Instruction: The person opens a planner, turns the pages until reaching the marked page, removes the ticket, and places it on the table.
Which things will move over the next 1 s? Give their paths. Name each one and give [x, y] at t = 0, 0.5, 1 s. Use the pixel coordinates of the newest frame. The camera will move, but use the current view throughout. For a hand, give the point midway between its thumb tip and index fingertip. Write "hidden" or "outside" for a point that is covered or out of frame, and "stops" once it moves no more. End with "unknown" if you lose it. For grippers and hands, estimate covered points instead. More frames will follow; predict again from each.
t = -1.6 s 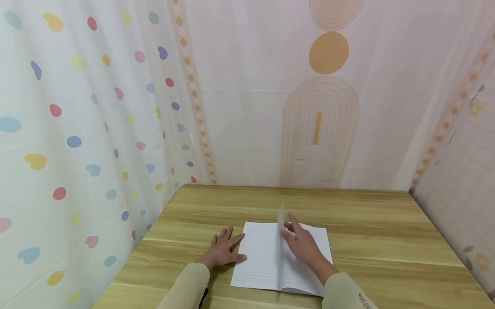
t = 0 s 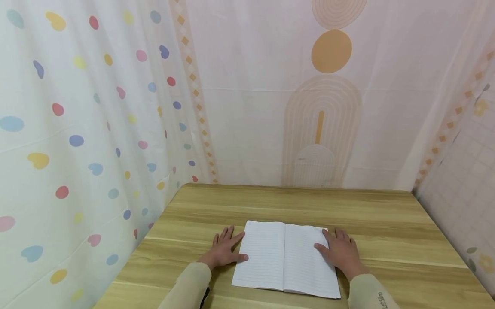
right hand: [308, 236] [305, 233] [301, 216]

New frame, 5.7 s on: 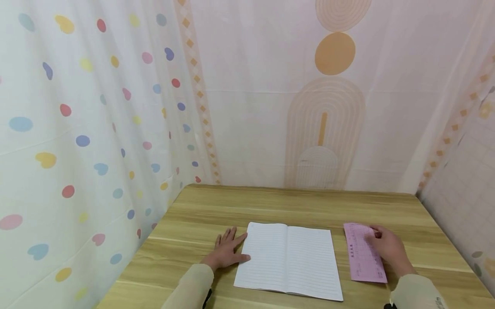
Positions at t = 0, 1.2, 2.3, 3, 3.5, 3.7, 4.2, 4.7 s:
right hand: [356, 229] [314, 244] stops

